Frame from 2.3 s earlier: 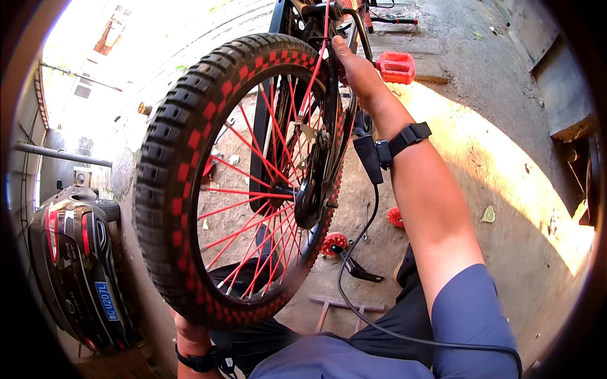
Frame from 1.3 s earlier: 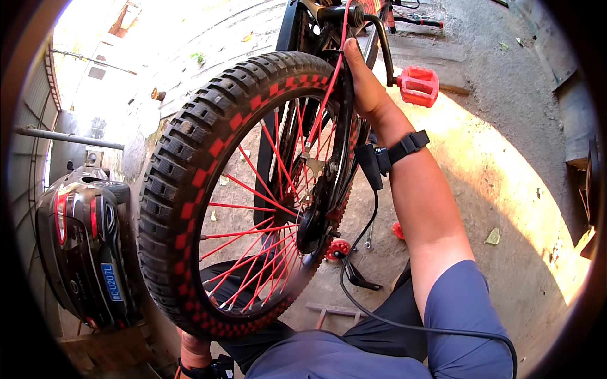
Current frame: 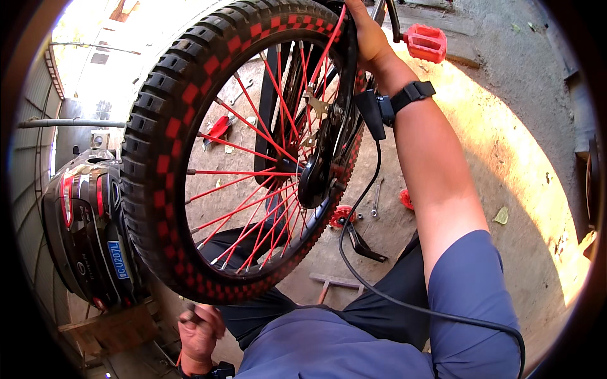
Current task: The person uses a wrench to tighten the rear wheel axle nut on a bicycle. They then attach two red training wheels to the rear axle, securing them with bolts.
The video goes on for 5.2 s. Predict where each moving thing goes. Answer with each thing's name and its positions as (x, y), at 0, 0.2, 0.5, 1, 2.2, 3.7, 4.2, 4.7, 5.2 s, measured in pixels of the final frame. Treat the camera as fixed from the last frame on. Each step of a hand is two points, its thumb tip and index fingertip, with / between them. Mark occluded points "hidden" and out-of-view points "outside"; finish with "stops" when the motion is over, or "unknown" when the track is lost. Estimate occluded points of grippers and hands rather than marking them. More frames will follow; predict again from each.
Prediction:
rusty open-end wrench: (190, 307) (229, 332) (239, 332) (280, 305) (334, 209) (336, 207) (335, 205) (334, 212) (337, 207)
left hand: (206, 321)/(215, 329) (242, 342)/(240, 348) (254, 337)/(249, 343) (285, 316)/(285, 321) (333, 215)/(349, 212) (348, 214)/(351, 210) (345, 211)/(347, 204) (339, 225)/(345, 222) (344, 207)/(350, 205)

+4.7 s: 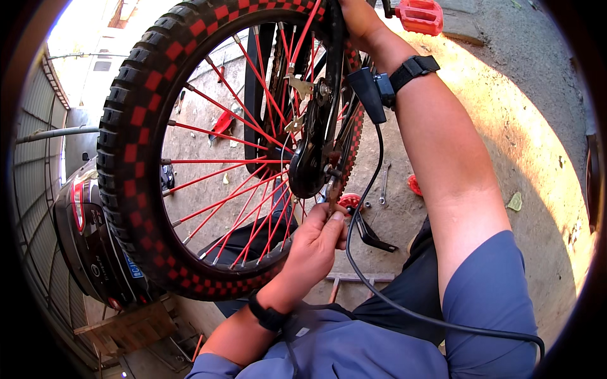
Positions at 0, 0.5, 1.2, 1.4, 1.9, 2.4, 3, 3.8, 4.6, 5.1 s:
rusty open-end wrench: (333, 201) (336, 195) (313, 207) (313, 212) (332, 208) (336, 221) (328, 216) (341, 186) (329, 202) (336, 194)
left hand: (338, 214)/(345, 212) (344, 196)/(350, 193) (333, 203)/(340, 198) (329, 201)/(332, 182) (345, 210)/(323, 171) (338, 218)/(322, 175) (336, 212)/(328, 181) (354, 182)/(363, 193) (333, 218)/(341, 220) (350, 201)/(350, 199)

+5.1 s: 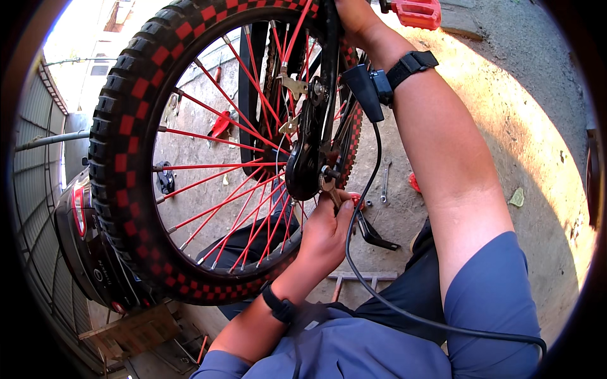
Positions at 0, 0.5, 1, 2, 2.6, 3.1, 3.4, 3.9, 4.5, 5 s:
rusty open-end wrench: (335, 196) (339, 187) (323, 199) (324, 200) (335, 195) (320, 197) (324, 203) (335, 193) (339, 189) (324, 202)
left hand: (349, 202)/(349, 201) (353, 186)/(354, 184) (327, 218)/(332, 214) (329, 215)/(334, 220) (345, 201)/(347, 199) (327, 216)/(332, 214) (332, 223)/(333, 218) (347, 200)/(347, 198) (356, 194)/(356, 197) (332, 219)/(333, 221)

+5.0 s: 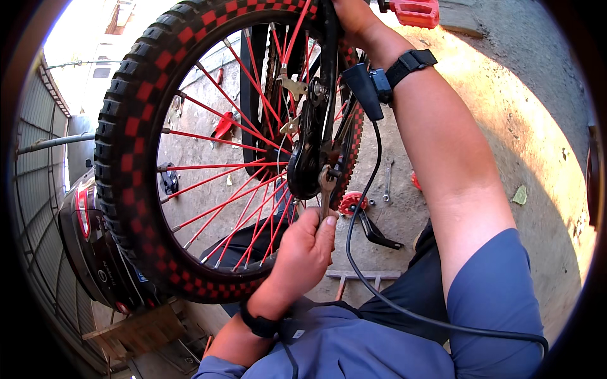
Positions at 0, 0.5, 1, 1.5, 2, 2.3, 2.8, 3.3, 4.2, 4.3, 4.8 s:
rusty open-end wrench: (325, 202) (337, 192) (323, 199) (326, 202) (328, 204) (339, 189) (329, 199) (328, 201) (339, 187) (338, 188) (332, 195)
left hand: (333, 218)/(334, 220) (351, 197)/(351, 198) (331, 216)/(329, 219) (330, 217)/(329, 216) (336, 216)/(336, 216) (350, 190)/(355, 196) (336, 210)/(339, 218) (338, 212)/(339, 217) (351, 183)/(357, 191) (350, 186)/(353, 194) (345, 201)/(344, 206)

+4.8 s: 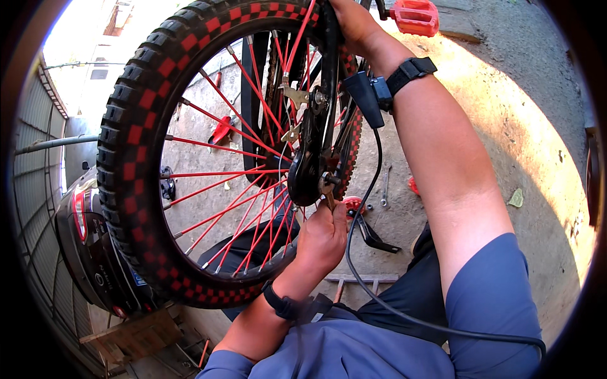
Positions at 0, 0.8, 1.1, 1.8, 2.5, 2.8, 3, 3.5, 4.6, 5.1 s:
black and red children's bicycle: (258, 149) (265, 147) (277, 142) (313, 116) (324, 134) (323, 133) (282, 152) (247, 187) stops
rusty open-end wrench: (330, 201) (332, 202) (339, 211) (334, 307) (152, 241) (154, 233) (154, 240) (156, 250) hidden (157, 251)
left hand: (343, 206)/(341, 212) (342, 215)/(338, 216) (345, 223)/(347, 211) (328, 325)/(325, 317) (155, 245)/(158, 250) (159, 237)/(159, 240) (159, 243)/(158, 244) (158, 246)/(155, 245) unknown
right hand: outside/(297, 9) outside/(292, 12) outside/(301, 7) (328, 9)/(344, 11) (136, 28)/(174, 28) (127, 39)/(167, 26) (106, 173)/(125, 106) (275, 357)/(280, 340) (320, 331)/(331, 311) (325, 328)/(335, 308)

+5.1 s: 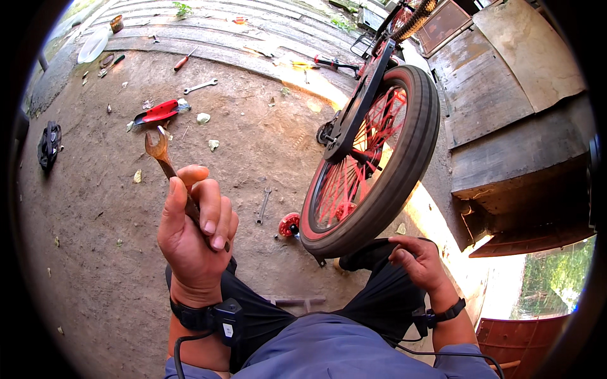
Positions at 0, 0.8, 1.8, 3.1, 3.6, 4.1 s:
rusty open-end wrench: (176, 184) (179, 185) (192, 179) (162, 201) (167, 195) (182, 188)
left hand: (167, 178)/(202, 167) (169, 177)/(203, 166) (185, 162)/(210, 151) (140, 190)/(172, 166) (149, 186)/(179, 164) (166, 176)/(196, 158)
right hand: (396, 253)/(391, 241) (397, 250)/(392, 238) (446, 239)/(433, 233) (410, 201)/(397, 184) (438, 204)/(427, 191) (448, 222)/(435, 212)

